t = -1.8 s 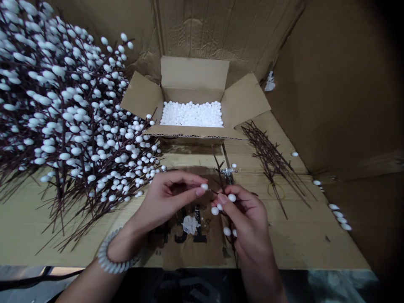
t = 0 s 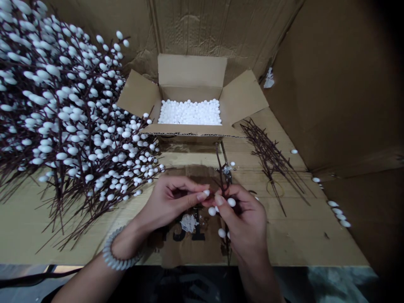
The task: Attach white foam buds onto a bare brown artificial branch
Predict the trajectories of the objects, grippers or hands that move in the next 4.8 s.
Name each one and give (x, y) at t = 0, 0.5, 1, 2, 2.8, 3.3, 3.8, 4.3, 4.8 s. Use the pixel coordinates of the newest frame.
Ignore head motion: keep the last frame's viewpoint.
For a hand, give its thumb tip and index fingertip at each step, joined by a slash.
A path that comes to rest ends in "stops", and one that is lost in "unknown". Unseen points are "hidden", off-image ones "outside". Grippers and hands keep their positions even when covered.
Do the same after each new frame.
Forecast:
brown artificial branch with white buds: (225, 210) (225, 210) (225, 210) (224, 210) (228, 210) (230, 210) (234, 209) (231, 208) (217, 210)
white foam bud: (206, 193) (208, 194) (208, 194) (207, 194) (218, 190) (221, 187) (225, 187) (223, 192) (208, 187)
left hand: (210, 197)/(210, 194) (210, 199)/(211, 195) (209, 198)/(211, 193) (212, 199)/(209, 195) (208, 202)/(215, 194) (210, 205)/(218, 209) (203, 195)/(195, 199) (193, 179)/(187, 194) (209, 188)/(214, 188)
right hand: (211, 193)/(217, 199) (211, 194)/(218, 199) (211, 195)/(216, 201) (211, 196)/(214, 201) (222, 191)/(224, 200) (223, 190)/(228, 202) (227, 189)/(230, 197) (228, 192)/(228, 196) (243, 202)/(213, 200)

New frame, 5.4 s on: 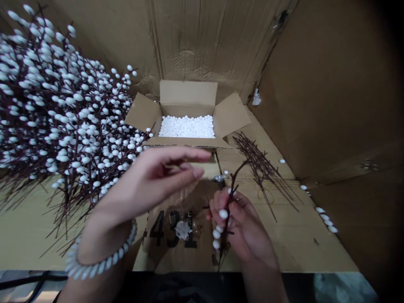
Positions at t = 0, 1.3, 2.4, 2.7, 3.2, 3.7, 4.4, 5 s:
brown artificial branch with white buds: (227, 214) (228, 213) (211, 206) (209, 212) (212, 213) (211, 215) (209, 215) (207, 214)
white foam bud: hidden (222, 202) (215, 206) (214, 212) (219, 214) (219, 215) (216, 214) (198, 204)
white foam bud: hidden (209, 118) (183, 195) (184, 197) (186, 203) (186, 204) (188, 204) (173, 178)
left hand: (209, 171)/(216, 159) (209, 124)/(205, 124) (190, 201)/(197, 192) (189, 205)/(197, 198) (192, 213)/(201, 203) (194, 213)/(202, 203) (197, 213)/(201, 205) (180, 181)/(178, 175)
right hand: (228, 201)/(221, 209) (225, 190)/(224, 191) (198, 198)/(196, 206) (199, 202)/(195, 206) (201, 206)/(199, 213) (198, 206)/(196, 212) (199, 206)/(195, 209) (192, 198)/(192, 208)

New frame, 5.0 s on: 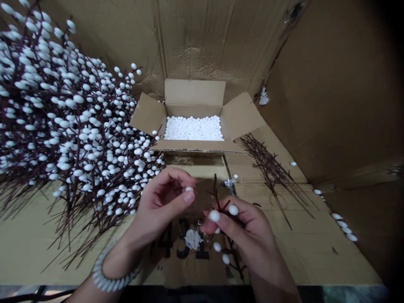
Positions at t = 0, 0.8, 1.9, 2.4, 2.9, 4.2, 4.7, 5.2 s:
brown artificial branch with white buds: (226, 229) (229, 237) (230, 241) (227, 241) (224, 238) (227, 241) (225, 237) (220, 226)
white foam bud: (215, 216) (220, 206) (218, 204) (216, 203) (214, 203) (216, 204) (213, 205) (209, 204)
white foam bud: (189, 189) (210, 204) hidden (208, 204) (207, 205) (208, 205) (207, 204) (210, 198)
left hand: (196, 192)/(194, 186) (211, 206)/(208, 203) (211, 208)/(211, 208) (210, 208)/(201, 201) (209, 211)/(199, 213) (210, 205)/(178, 196) (213, 211)/(181, 200) (213, 211)/(187, 198)
right hand: (208, 211)/(207, 221) (216, 209)/(213, 221) (213, 207)/(212, 220) (214, 207)/(213, 218) (211, 206)/(207, 213) (213, 204)/(208, 212) (208, 204)/(205, 213) (211, 202)/(210, 206)

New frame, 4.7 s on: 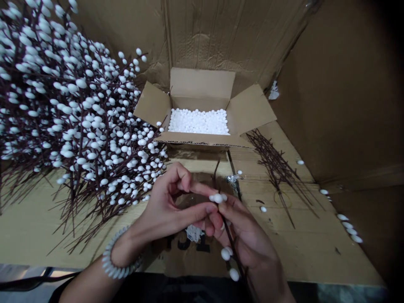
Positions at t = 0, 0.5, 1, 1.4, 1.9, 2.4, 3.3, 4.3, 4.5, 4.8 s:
brown artificial branch with white buds: (229, 231) (224, 220) (212, 217) (230, 221) (237, 222) (229, 219) (233, 173) (257, 164) (257, 163) (254, 163)
white foam bud: (218, 199) (213, 197) (208, 191) (221, 190) (229, 204) (218, 202) (220, 152) (261, 133) (258, 135) (253, 136)
white foam bud: (212, 198) (214, 191) (215, 192) (229, 190) hidden hidden (237, 137) (272, 131) (270, 132) (264, 133)
left hand: (218, 204)/(185, 192) (218, 205)/(191, 190) (214, 196)/(198, 185) (202, 177)/(193, 168) (227, 205)/(222, 202) (230, 233)/(225, 226) (210, 212)/(212, 186) (230, 241)/(231, 231) (227, 232)/(231, 223) (222, 229)/(227, 219)
right hand: (213, 197)/(209, 207) (215, 195)/(214, 200) (222, 189)/(213, 192) (232, 187)/(217, 184) (232, 188)/(230, 186) (226, 188)/(228, 184) (223, 207)/(213, 219) (239, 205)/(234, 224) (241, 202)/(236, 224) (240, 202)/(236, 224)

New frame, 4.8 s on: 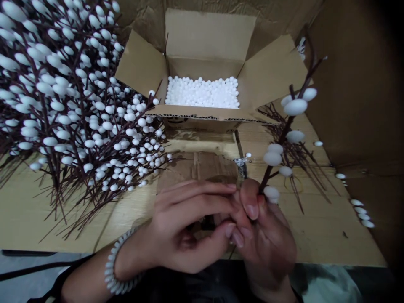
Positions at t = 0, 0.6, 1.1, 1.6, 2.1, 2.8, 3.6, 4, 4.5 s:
brown artificial branch with white buds: (282, 141) (276, 141) (273, 144) (266, 152) (260, 153) (251, 152) (248, 154) stops
white foam bud: (309, 94) (304, 95) (299, 97) (287, 104) (274, 107) (259, 113) stops
left hand: (232, 224)/(240, 214) (251, 230)/(234, 216) (243, 217)/(234, 212) (245, 236)/(244, 208) (247, 234)/(240, 206) (235, 213)/(237, 202) (238, 214)/(237, 198) (237, 209)/(232, 201) (226, 193)/(231, 182)
right hand: (257, 192)/(250, 219) (252, 193)/(247, 218) (251, 193)/(247, 217) (258, 184)/(255, 214) (251, 183)/(254, 211) (249, 179)/(251, 206) (246, 179)/(247, 202) (247, 181)/(244, 204) (243, 180)/(243, 205)

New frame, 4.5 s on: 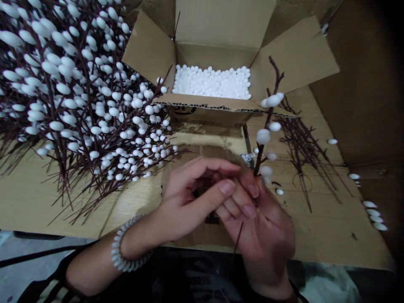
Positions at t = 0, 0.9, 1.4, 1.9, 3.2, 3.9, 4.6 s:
brown artificial branch with white buds: (262, 145) (264, 145) (265, 145) (265, 147) (261, 149) (263, 147) (256, 159)
white foam bud: (279, 97) (283, 97) (283, 97) (284, 98) (283, 98) (289, 99) (282, 112)
left hand: (238, 185)/(243, 174) (256, 218)/(252, 184) (255, 215)/(254, 185) (251, 211)/(260, 186) (243, 196)/(243, 188) (245, 200)/(238, 189) (249, 191)/(237, 190)
right hand: (256, 172)/(255, 198) (260, 173)/(256, 196) (261, 172)/(258, 194) (260, 172)/(261, 197) (252, 176)/(248, 199) (248, 176)/(245, 189) (230, 201)/(222, 204)

